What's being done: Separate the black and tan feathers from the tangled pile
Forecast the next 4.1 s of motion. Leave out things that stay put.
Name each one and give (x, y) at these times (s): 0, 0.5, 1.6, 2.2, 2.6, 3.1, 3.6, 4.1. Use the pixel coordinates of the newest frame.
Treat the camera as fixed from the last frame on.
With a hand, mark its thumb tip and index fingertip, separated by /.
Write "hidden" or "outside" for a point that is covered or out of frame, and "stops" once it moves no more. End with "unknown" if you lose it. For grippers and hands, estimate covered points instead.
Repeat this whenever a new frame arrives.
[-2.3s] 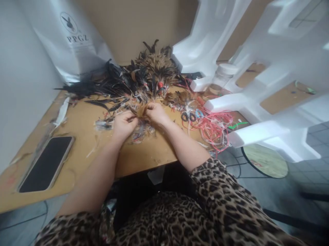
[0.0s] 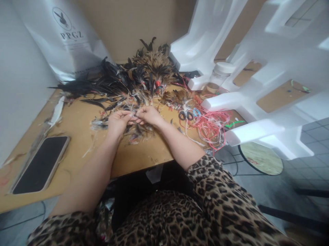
small bunch of tan feathers: (135, 116) (136, 117) (136, 115) (131, 117) (136, 104) (135, 106) (148, 97) (167, 100)
right hand: (136, 114)/(137, 115) (137, 115)/(137, 117) (140, 116)/(134, 111) (138, 116)/(128, 113) (135, 112)/(140, 114) (133, 118)/(138, 116) (153, 102)/(154, 104) (167, 106)/(166, 108)

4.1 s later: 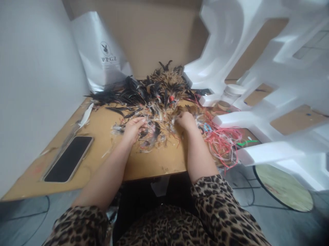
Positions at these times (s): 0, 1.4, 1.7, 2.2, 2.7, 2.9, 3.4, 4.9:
left hand: (146, 120)/(146, 120) (141, 117)/(141, 118) (141, 117)/(141, 118) (140, 117)/(140, 118) (139, 117)/(139, 118) (139, 117)/(139, 118) (139, 117)/(138, 118) (135, 115)/(135, 115)
right hand: (179, 119)/(177, 120) (159, 120)/(157, 122) (158, 121)/(157, 122) (157, 121)/(156, 123) (157, 122)/(156, 124) (156, 122)/(156, 124) (156, 122)/(155, 124) (143, 124)/(144, 124)

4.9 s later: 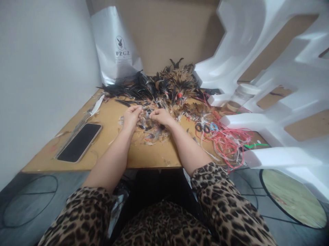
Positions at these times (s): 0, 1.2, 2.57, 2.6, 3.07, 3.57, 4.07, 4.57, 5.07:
small bunch of grey-brown feathers: hidden (141, 109) (132, 102) stops
left hand: (142, 108)/(142, 108) (143, 107)/(142, 108) (136, 103)/(133, 105) (135, 103)/(133, 104) (133, 103)/(132, 104) (131, 102)/(131, 103) (132, 102)/(131, 104) (131, 102)/(131, 103) (133, 103)/(132, 104)
right hand: (150, 117)/(150, 118) (158, 117)/(158, 118) (156, 111)/(156, 113) (156, 110)/(156, 112) (153, 114)/(153, 113) (146, 109)/(149, 112) (148, 113)/(148, 114) (147, 106)/(145, 106) (148, 105)/(148, 107)

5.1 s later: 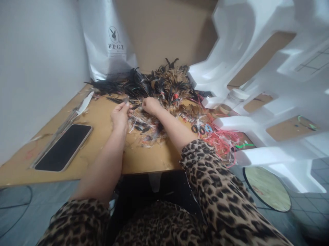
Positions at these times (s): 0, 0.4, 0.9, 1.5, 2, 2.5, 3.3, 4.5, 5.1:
small bunch of grey-brown feathers: (126, 100) (129, 103) (143, 109) (147, 110) (150, 114) (151, 111) (148, 109) stops
left hand: (130, 103)/(128, 104) (133, 104)/(131, 105) (146, 111)/(145, 110) (146, 111)/(145, 110) (151, 118)/(150, 118) (150, 116)/(148, 115) (150, 116)/(148, 115) (147, 114)/(147, 112) (150, 116)/(149, 116)
right hand: (144, 105)/(144, 107) (150, 106)/(150, 107) (148, 114)/(149, 114) (152, 116)/(152, 114) (158, 120)/(156, 119) (156, 109)/(155, 108) (149, 111)/(151, 113) (154, 111)/(155, 112) (150, 112)/(150, 113)

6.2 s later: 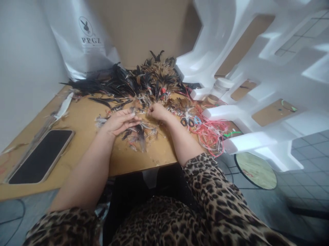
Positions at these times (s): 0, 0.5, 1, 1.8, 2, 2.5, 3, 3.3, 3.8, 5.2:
small bunch of grey-brown feathers: (134, 109) (128, 107) (130, 107) (120, 103) (120, 102) (121, 104) (120, 105) (116, 102) (118, 102) (132, 103)
left hand: (135, 114)/(133, 115) (129, 112)/(127, 112) (131, 113)/(131, 112) (122, 107)/(122, 106) (122, 107)/(122, 106) (123, 108)/(123, 107) (124, 108)/(122, 107) (120, 105)/(118, 106) (121, 106)/(120, 106) (130, 111)/(128, 110)
right hand: (149, 115)/(149, 116) (142, 113)/(143, 115) unknown

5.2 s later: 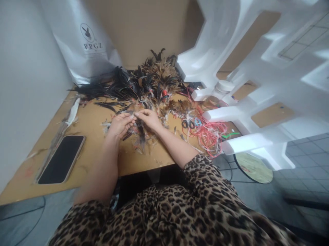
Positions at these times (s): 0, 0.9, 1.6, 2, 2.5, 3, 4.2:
small bunch of grey-brown feathers: (135, 110) (129, 113) (130, 113) (133, 113) (135, 116) (134, 116) (171, 108)
right hand: (136, 113)/(137, 115) (147, 113)/(148, 114) (157, 117)/(157, 119) (137, 124)/(136, 122) (143, 122)/(142, 120) (143, 118)/(142, 117) (168, 113)/(166, 112)

